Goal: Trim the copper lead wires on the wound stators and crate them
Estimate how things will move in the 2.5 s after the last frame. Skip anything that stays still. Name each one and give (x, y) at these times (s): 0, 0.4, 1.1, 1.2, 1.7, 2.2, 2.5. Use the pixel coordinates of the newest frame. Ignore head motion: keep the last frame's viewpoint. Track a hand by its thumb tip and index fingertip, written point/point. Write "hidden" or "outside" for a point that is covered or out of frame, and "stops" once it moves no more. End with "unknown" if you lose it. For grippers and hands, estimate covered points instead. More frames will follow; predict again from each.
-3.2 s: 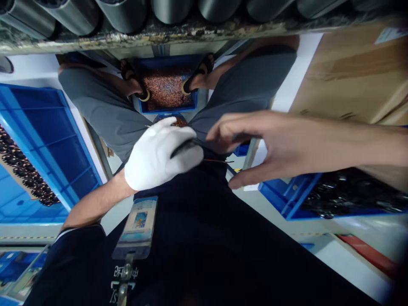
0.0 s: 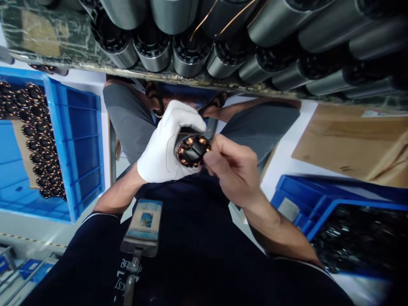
copper-wound stator: (192, 148) (186, 143) (179, 142) (193, 158) (198, 169) (184, 172) (190, 174)
left hand: (213, 158)/(203, 128) (204, 144)/(209, 138) (198, 148)/(196, 123) (209, 167)/(216, 120) (215, 174)/(208, 155) (199, 176)/(199, 163) (192, 173)/(196, 163)
right hand: (208, 163)/(214, 173) (206, 167)/(211, 181) (213, 174)/(216, 182) (205, 157)/(203, 151) (205, 153)/(208, 158) (212, 171)/(210, 173) (205, 173)/(187, 147)

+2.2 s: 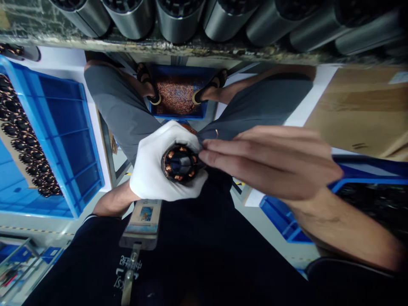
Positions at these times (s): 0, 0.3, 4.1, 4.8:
copper-wound stator: hidden hidden (133, 116) (151, 137)
left hand: (197, 166)/(196, 152) (190, 162)/(194, 152) (179, 145)/(162, 84) (208, 163)/(187, 127)
right hand: (212, 159)/(209, 163) (204, 161)/(182, 134) (197, 135)/(169, 146) (204, 167)/(194, 171)

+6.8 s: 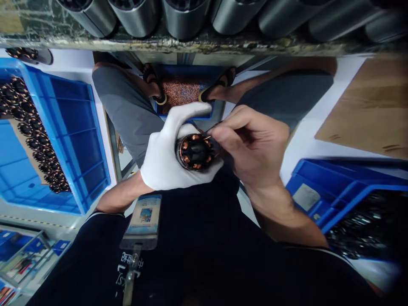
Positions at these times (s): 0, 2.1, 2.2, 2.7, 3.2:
copper-wound stator: (195, 151) (212, 160) (215, 163) (208, 159) (81, 110)
left hand: (217, 156)/(211, 111) (217, 168)/(230, 147) (222, 169)/(227, 152) (214, 166)/(219, 151) (114, 147)/(101, 32)

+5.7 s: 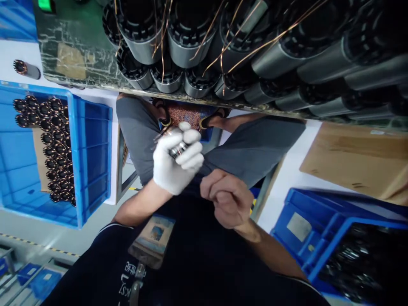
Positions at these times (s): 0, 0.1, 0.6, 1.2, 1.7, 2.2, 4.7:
copper-wound stator: (178, 146) (176, 142) (196, 152) (173, 143) (196, 172) (201, 184) (211, 183)
left hand: (191, 133)/(196, 136) (219, 150)/(197, 137) (206, 150)/(209, 150) (195, 146)/(186, 140) (209, 181)/(206, 144) (207, 191)/(214, 138) (221, 190)/(226, 182)
right hand: (214, 193)/(210, 200) (226, 183)/(217, 185) (209, 177)/(216, 192) (197, 195)/(209, 206) (199, 166)/(204, 163) (195, 184)/(198, 176) unknown

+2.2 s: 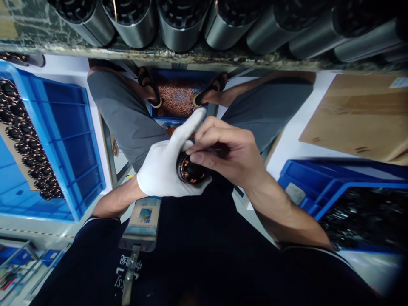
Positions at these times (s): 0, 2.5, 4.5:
copper-wound stator: (193, 167) (206, 163) (41, 89)
left hand: (202, 173)/(207, 109) (217, 171)/(223, 161) (80, 106)/(49, 58)

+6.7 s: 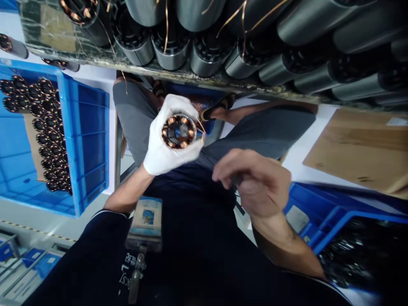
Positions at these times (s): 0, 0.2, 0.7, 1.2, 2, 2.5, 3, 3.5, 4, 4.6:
copper-wound stator: (178, 133) (197, 143) (199, 146) (173, 139) (188, 155) (196, 164) (204, 171) (203, 176) (219, 171) (208, 176)
left hand: (223, 144)/(198, 119) (212, 164)/(203, 130) (195, 135)/(203, 138) (196, 144)/(189, 129) (198, 164)/(199, 149) (195, 163)/(198, 157) (211, 178)/(209, 157) (208, 188)/(204, 168) (215, 179)/(221, 168) (210, 177)/(217, 165)
right hand: (231, 181)/(215, 178) (207, 163)/(216, 179) (222, 185)/(232, 202) (203, 193)/(208, 201) (236, 134)/(241, 137) (218, 160)/(203, 141) (214, 171)/(226, 183) (212, 177)/(224, 185) (229, 192)/(234, 193) (221, 188)/(240, 192)

